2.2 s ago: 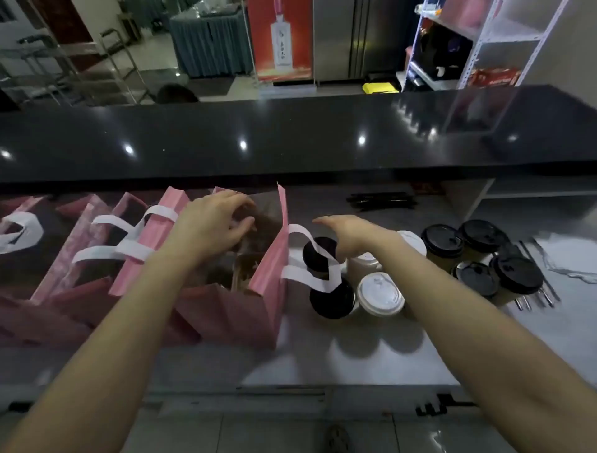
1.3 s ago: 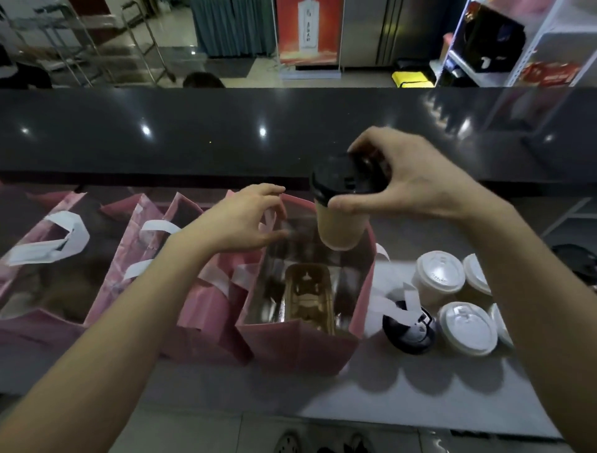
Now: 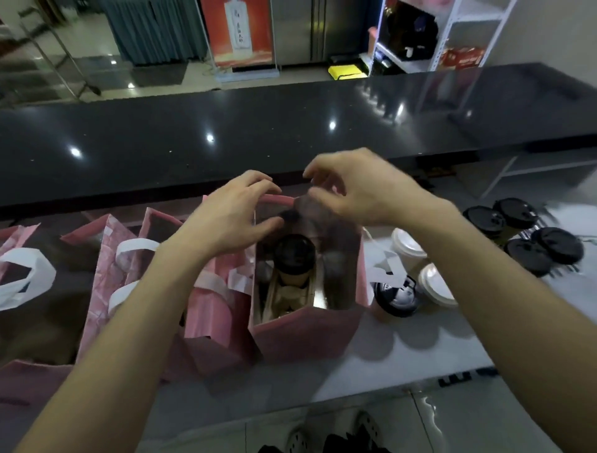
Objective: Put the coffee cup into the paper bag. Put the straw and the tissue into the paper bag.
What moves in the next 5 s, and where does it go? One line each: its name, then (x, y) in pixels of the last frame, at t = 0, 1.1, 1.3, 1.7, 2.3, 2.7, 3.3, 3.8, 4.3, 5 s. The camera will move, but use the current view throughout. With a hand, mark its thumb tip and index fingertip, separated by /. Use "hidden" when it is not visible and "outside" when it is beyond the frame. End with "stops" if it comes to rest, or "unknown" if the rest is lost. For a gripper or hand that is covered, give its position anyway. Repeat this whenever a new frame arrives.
paper coffee cup with black lid: (395, 299) (472, 278) (452, 207) (316, 240) (283, 291) (298, 302) (312, 295) hidden hidden hidden
pink cat-print bag with white handles: (306, 285) (266, 280) (277, 274) (288, 281) (305, 281) (307, 282) (281, 291) (244, 279) stops
wrapped black straws: hidden hidden hidden hidden hidden hidden hidden hidden (542, 239) (554, 222)
left hand: (284, 217)/(281, 188) (304, 252)/(297, 225) (295, 247)/(288, 221) (284, 280)/(267, 262) (302, 328)/(263, 245) (297, 324)/(254, 229) (338, 247)/(326, 208) (509, 211)/(487, 180) (546, 215)/(525, 200) (581, 195)/(571, 190)
right hand: (311, 188)/(306, 176) (435, 281)/(454, 202) (417, 219)/(433, 156) (312, 269)/(298, 204) (299, 310)/(269, 258) (312, 308)/(267, 273) (379, 209)/(369, 199) (563, 198)/(552, 196) (543, 241)/(555, 246) (570, 235)/(579, 242)

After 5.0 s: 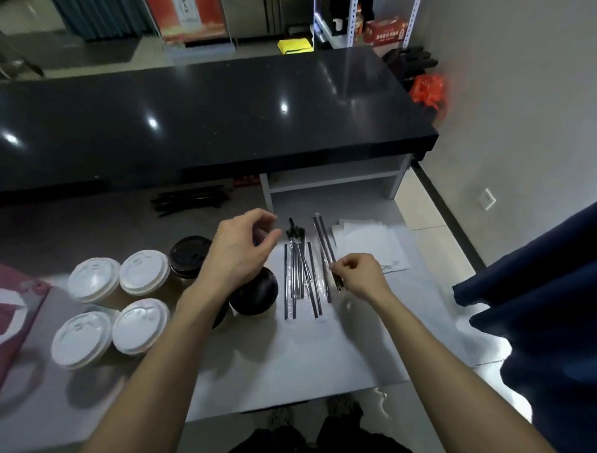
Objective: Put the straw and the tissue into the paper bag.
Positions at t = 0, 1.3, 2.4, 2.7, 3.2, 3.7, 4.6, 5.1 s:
wrapped black straws: (326, 248) (313, 228) (306, 233) (311, 209) (292, 207) (294, 203) (243, 197) (143, 212)
white tissue: (368, 243) (369, 232) (369, 233) (361, 240) (312, 233) (320, 222) (299, 216) (137, 196)
white tissue: hidden (400, 259) (400, 259) (400, 259) (361, 240) (377, 238) (308, 217) (130, 199)
left hand: (278, 230)/(276, 222) (311, 238)/(322, 239) (301, 231)/(316, 246) (318, 214)/(322, 226) (304, 223)/(304, 227) (310, 215)/(308, 221) (252, 207)/(257, 221) (149, 225)/(156, 227)
right hand: (331, 265)/(335, 275) (382, 221)/(377, 227) (381, 220)/(377, 227) (377, 222)/(367, 227) (360, 252)/(358, 247) (379, 234)/(378, 240) (312, 204)/(313, 207) (154, 206)/(154, 210)

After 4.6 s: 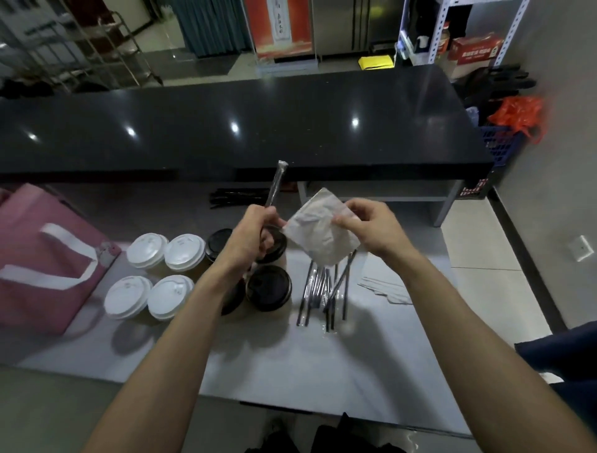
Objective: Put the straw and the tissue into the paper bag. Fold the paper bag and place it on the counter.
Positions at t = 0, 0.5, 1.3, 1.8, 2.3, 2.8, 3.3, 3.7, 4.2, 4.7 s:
pink cat-print bag with white handles: (47, 262) (47, 262) (47, 262) (71, 277) (83, 271) (80, 271) (88, 277) (74, 278) (87, 274) (99, 264)
wrapped black straws: (271, 201) (186, 201) (77, 246) outside hidden hidden hidden hidden hidden hidden
white tissue: (320, 227) (184, 187) (55, 238) outside outside outside hidden hidden hidden hidden
white tissue: (325, 229) (175, 189) (41, 244) outside outside outside hidden hidden hidden hidden
left hand: (277, 212)/(280, 225) (189, 213)/(195, 215) (41, 275)/(51, 269) outside outside outside outside outside outside outside
right hand: (335, 218)/(336, 221) (194, 198)/(194, 201) (69, 242)/(79, 239) outside (13, 228)/outside outside/(0, 205) (9, 228)/(24, 214) outside/(1, 195) outside/(27, 272) (13, 278)/(50, 247)

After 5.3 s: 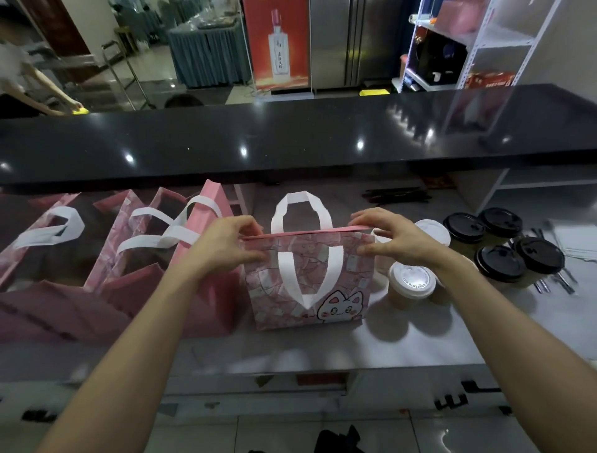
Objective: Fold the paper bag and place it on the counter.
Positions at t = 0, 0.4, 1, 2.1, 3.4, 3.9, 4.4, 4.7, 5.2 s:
pink cat-print bag with white handles: (308, 276) (309, 273) (304, 276) (304, 260) (307, 263) stops
left hand: (262, 258)/(260, 242) (263, 245)/(255, 238) (257, 247)/(257, 237) (256, 251)/(252, 230) (265, 235)/(260, 220) (249, 233)/(256, 227) (251, 234)/(264, 224) (254, 238)/(271, 225) (274, 232)/(276, 222)
right hand: (356, 252)/(350, 227) (361, 241)/(357, 234) (354, 248)/(351, 231) (357, 244)/(359, 221) (347, 229)/(347, 214) (354, 225)/(351, 208) (363, 231)/(360, 224) (367, 231)/(362, 226) (347, 237)/(351, 224)

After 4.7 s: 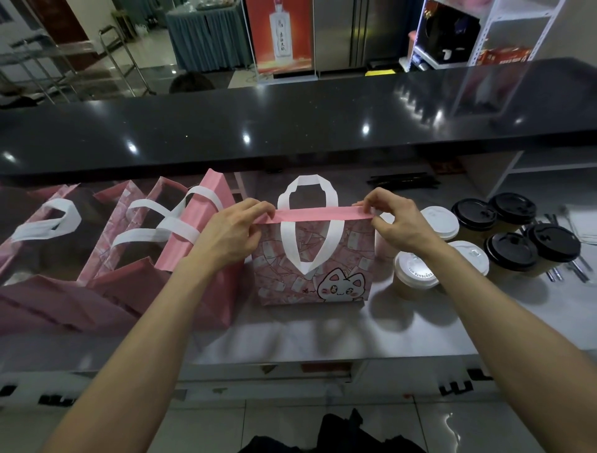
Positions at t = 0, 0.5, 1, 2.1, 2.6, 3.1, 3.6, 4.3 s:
pink cat-print bag with white handles: (312, 256) (314, 256) (319, 260) (313, 259) (314, 262) (301, 262) (295, 269) (282, 265)
left hand: (255, 228)/(272, 214) (276, 221)/(278, 211) (283, 236)/(270, 204) (306, 230)/(304, 221) (279, 224)/(285, 219) (238, 210)/(262, 209) (260, 239)/(256, 217) (278, 321)/(256, 262)
right hand: (372, 219)/(367, 213) (351, 225)/(355, 211) (353, 226)/(354, 213) (324, 226)/(327, 223) (352, 228)/(350, 223) (349, 234)/(349, 230) (323, 246)/(341, 250) (302, 327)/(328, 252)

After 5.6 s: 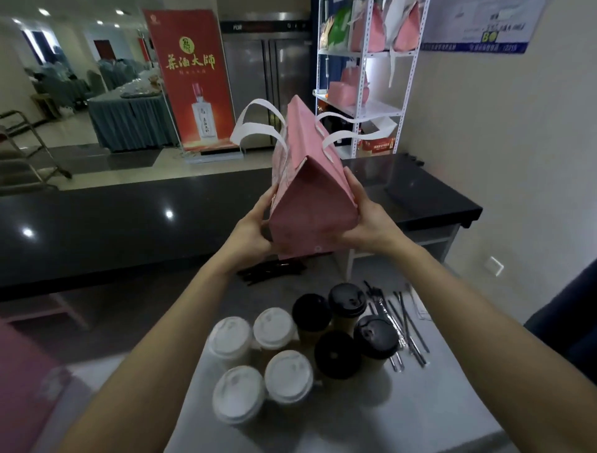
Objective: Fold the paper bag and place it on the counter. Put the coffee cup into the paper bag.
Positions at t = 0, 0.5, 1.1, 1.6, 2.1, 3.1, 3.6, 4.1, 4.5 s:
pink cat-print bag with white handles: (310, 187) (364, 182) (373, 179) (378, 168) stops
pink cat-print bag with white handles: (28, 383) (28, 383) (28, 383) (28, 383) (28, 383) (114, 373) (155, 360) (145, 366) (160, 352)
left hand: (293, 250)/(283, 184) (363, 216)/(355, 170) (374, 216)/(362, 164) (301, 262)/(294, 236) (43, 368)/(49, 337) outside outside outside (25, 328)/(47, 299)
right hand: (320, 237)/(345, 165) (392, 210)/(406, 161) (406, 206)/(425, 170) (351, 262)/(348, 235) (115, 363)/(133, 325) (5, 354)/(40, 312) (45, 345)/(87, 295) (69, 350)/(88, 332) (210, 348)/(220, 317)

